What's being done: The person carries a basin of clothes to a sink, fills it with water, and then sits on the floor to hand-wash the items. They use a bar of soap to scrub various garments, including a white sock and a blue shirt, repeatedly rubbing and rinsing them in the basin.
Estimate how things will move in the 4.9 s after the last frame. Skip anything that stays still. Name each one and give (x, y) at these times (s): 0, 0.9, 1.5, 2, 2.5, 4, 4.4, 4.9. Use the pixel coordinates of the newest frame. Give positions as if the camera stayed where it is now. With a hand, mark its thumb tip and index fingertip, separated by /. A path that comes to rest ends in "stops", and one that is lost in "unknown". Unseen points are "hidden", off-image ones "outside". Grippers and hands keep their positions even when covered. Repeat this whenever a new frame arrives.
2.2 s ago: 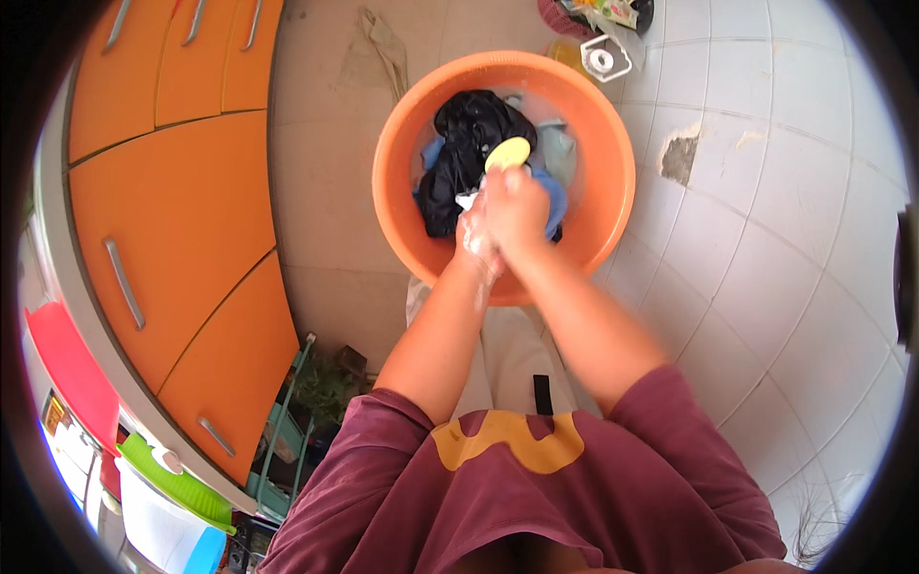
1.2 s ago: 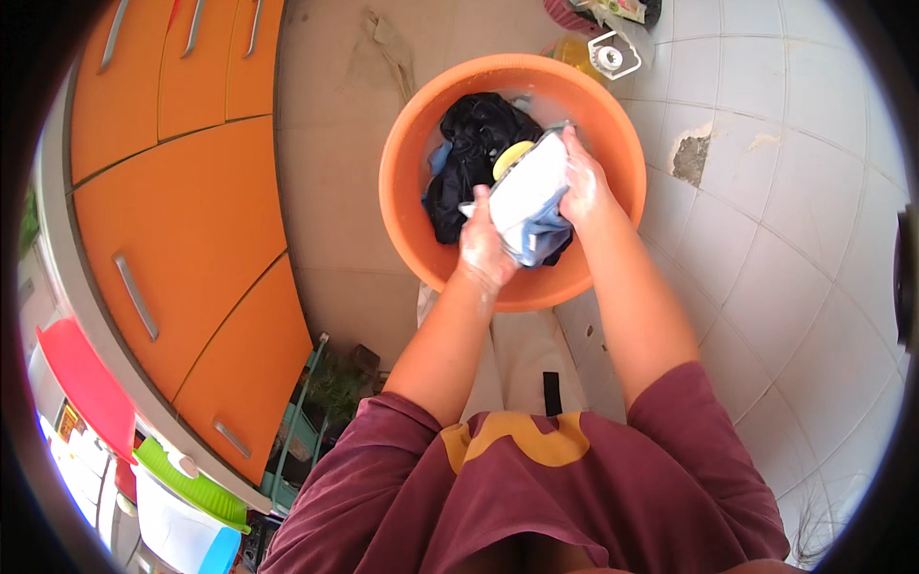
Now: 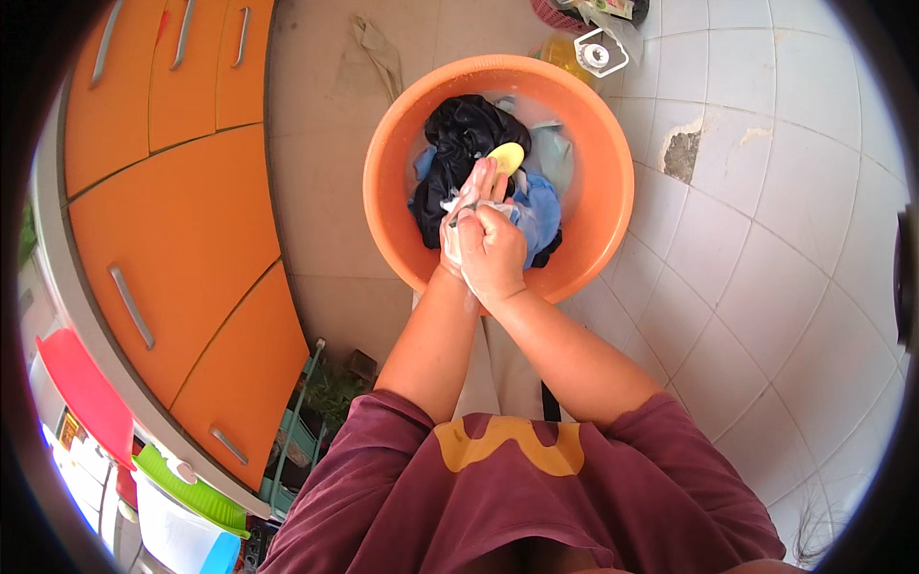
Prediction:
blue and white shirt: (534, 212) (538, 214) (507, 204) (516, 210) (493, 225) (545, 206) (542, 204) (507, 236)
left hand: (481, 195)/(492, 169) (479, 193)/(501, 181) (414, 185)/(448, 171) (501, 209)/(496, 185) (463, 181)/(483, 190) (476, 192)/(495, 197) (481, 192)/(497, 208) (490, 193)/(509, 198)
right hand: (475, 201)/(478, 213) (489, 186)/(485, 200) (554, 143)/(539, 153) (564, 155)/(524, 162) (506, 220)/(514, 220) (479, 203)/(494, 216) (484, 192)/(499, 215) (508, 171)/(510, 194)

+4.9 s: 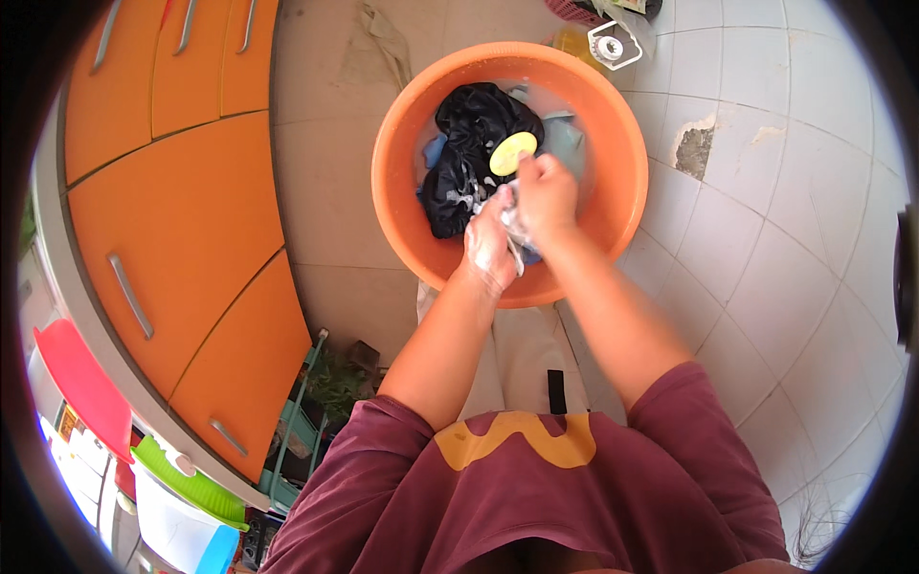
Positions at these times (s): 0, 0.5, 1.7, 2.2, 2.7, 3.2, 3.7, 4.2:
blue and white shirt: (517, 227) (512, 216) (559, 203) (565, 213) (541, 203) (525, 222) (520, 204) (527, 203)
left hand: (500, 183)/(520, 187) (473, 173)/(516, 170) (487, 191)/(517, 176) (492, 193)/(517, 182) (483, 179)/(510, 160) (497, 191)/(523, 179) (462, 175)/(513, 162) (473, 160)/(505, 146)
right hand: (520, 160)/(521, 183) (517, 196)/(514, 171) (491, 172)/(503, 190) (503, 171)/(511, 192) (486, 189)/(490, 206) (515, 151)/(511, 170) (595, 119)/(560, 135) (494, 226)/(502, 224)

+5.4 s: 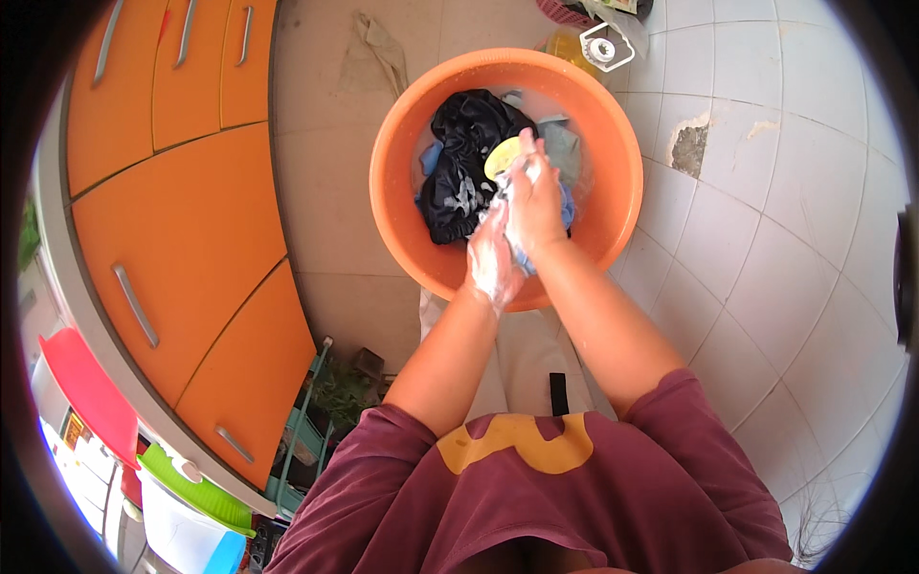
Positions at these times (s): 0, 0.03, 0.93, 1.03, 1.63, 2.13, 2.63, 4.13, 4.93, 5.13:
blue and white shirt: (511, 215) (556, 209) (557, 210) (560, 209) (538, 226) (522, 222) (541, 256) (538, 208) (552, 195) (532, 202)
left hand: (499, 197)/(520, 176) (493, 193)/(515, 173) (500, 197)/(519, 175) (500, 189)/(521, 170) (554, 264)/(555, 226) (539, 237)/(535, 218) (505, 222)/(497, 195) (438, 202)/(447, 200) (521, 234)/(509, 207) (495, 212)/(499, 200)
right hand: (510, 174)/(524, 142) (503, 186)/(515, 154) (511, 180)/(517, 150) (513, 179)/(521, 151) (522, 191)/(519, 178) (543, 154)/(527, 171) (701, 256)/(665, 311) (550, 262)/(559, 246) (524, 212)/(528, 206) (547, 192)/(538, 186)

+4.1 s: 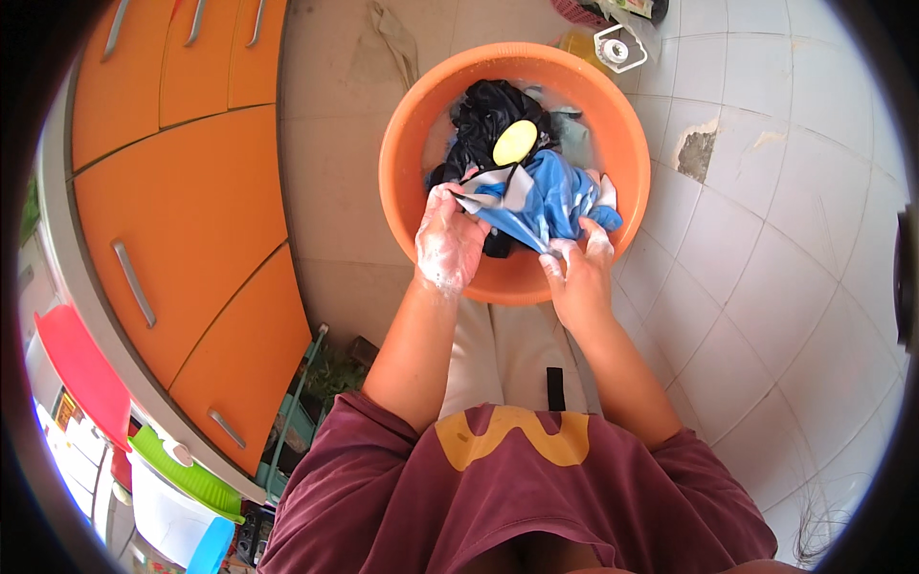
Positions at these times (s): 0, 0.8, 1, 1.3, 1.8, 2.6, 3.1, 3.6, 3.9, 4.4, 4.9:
blue and white shirt: (546, 201) (560, 189) (540, 195) (529, 197) (503, 206) (549, 189) (559, 195) (566, 191) (556, 195) (578, 194) (566, 193)
yellow soap bar: (514, 142) (514, 142) (514, 142) (514, 142) (514, 142) (462, 216) (472, 198) (501, 209) (471, 205) (494, 174) (485, 157)
left hand: (448, 190)/(457, 188) (528, 226)/(516, 199) (503, 203)/(506, 192) (463, 184)/(480, 174) (436, 189)/(452, 162) (429, 188)/(459, 157) (446, 185)/(481, 189) (491, 207)/(513, 194) (468, 190)/(500, 188) (479, 156)/(513, 157) (473, 147)/(505, 125)
right hand: (555, 255)/(565, 240) (531, 205)/(535, 199) (556, 185)/(546, 180) (569, 180)/(556, 171) (536, 173)/(536, 163) (463, 215)/(462, 178) (471, 209)/(471, 185) (511, 192)/(492, 185) (484, 222)/(482, 187) (515, 155)/(504, 147) (487, 153)/(483, 124)

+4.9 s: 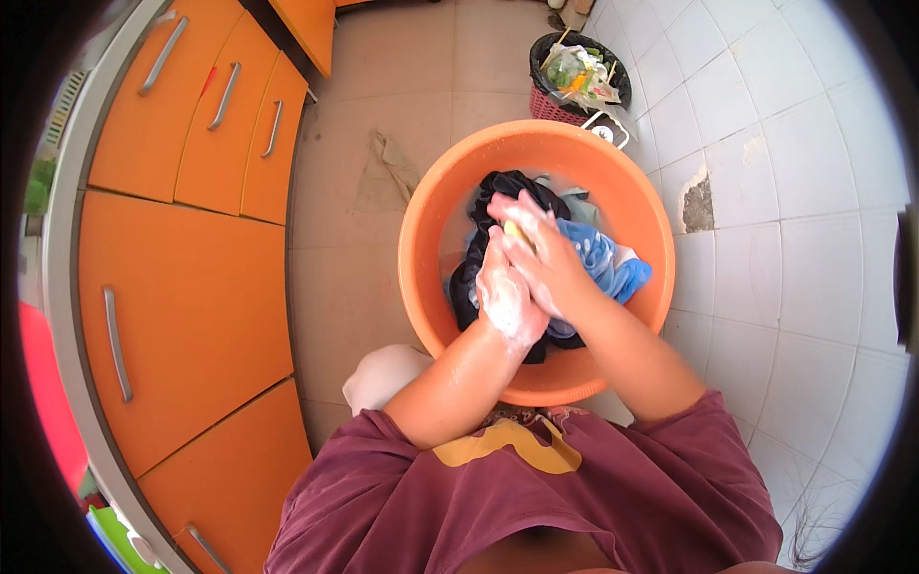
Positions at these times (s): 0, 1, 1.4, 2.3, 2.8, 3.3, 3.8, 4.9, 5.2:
blue and white shirt: (600, 261) (598, 281) (607, 283) (572, 282) (609, 287) (621, 290) (599, 281) (583, 299) (584, 319)
yellow soap bar: (514, 232) (506, 256) (514, 249) (632, 237) (539, 263) (543, 284) (547, 306) (579, 343) (579, 343)
left hand: (499, 230)/(527, 205) (499, 228)/(528, 207) (508, 232)/(533, 202) (535, 221)/(528, 218) (499, 226)/(538, 211) (513, 229)/(552, 211) (472, 219)/(515, 221) (527, 208)/(558, 209) (524, 210)/(549, 217)
right hand: (514, 234)/(505, 208) (509, 249)/(506, 218) (508, 244)/(503, 209) (637, 195)/(630, 188) (541, 226)/(530, 200) (526, 262)/(524, 208) (519, 293)/(546, 242) (545, 204)/(559, 208) (534, 207)/(541, 226)

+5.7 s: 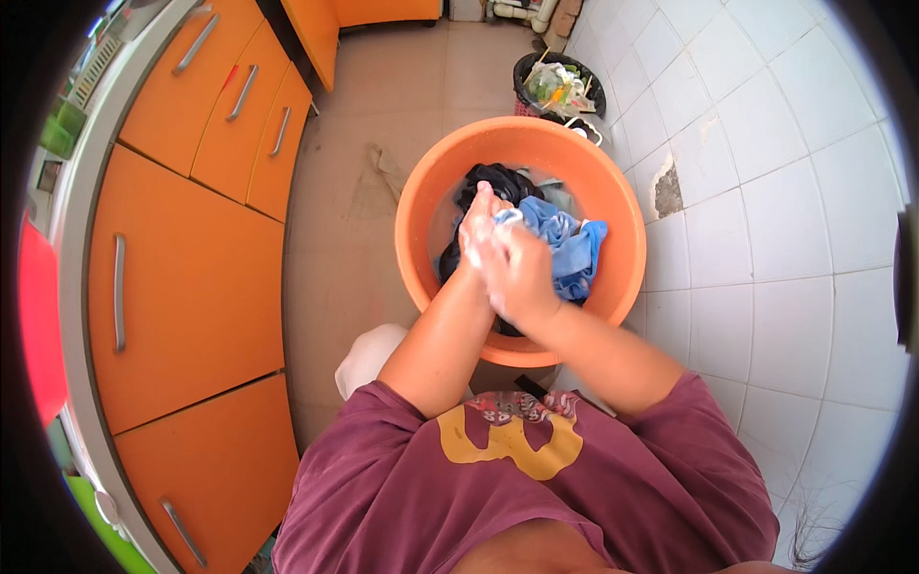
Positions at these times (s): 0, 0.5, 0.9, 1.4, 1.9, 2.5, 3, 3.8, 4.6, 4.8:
blue and white shirt: (563, 247) (583, 247) (564, 243) (554, 248) (564, 222) (566, 242) (588, 240) (592, 243) (563, 241) (557, 254)
left hand: (485, 191)/(489, 220) (501, 183)/(513, 200) (484, 177)/(491, 210) (507, 172)/(511, 204) (543, 184)/(547, 189) (494, 179)/(510, 196) (500, 172)/(512, 192) (499, 176)/(509, 194) (483, 178)/(486, 212) (506, 174)/(511, 205)
right hand: (489, 217)/(498, 234) (508, 199)/(516, 220) (494, 221)/(504, 239) (538, 159)/(535, 177) (581, 184)/(576, 179) (485, 241)/(512, 240) (496, 193)/(512, 206) (505, 193)/(517, 209) (483, 227)/(500, 238) (541, 152)/(545, 174)

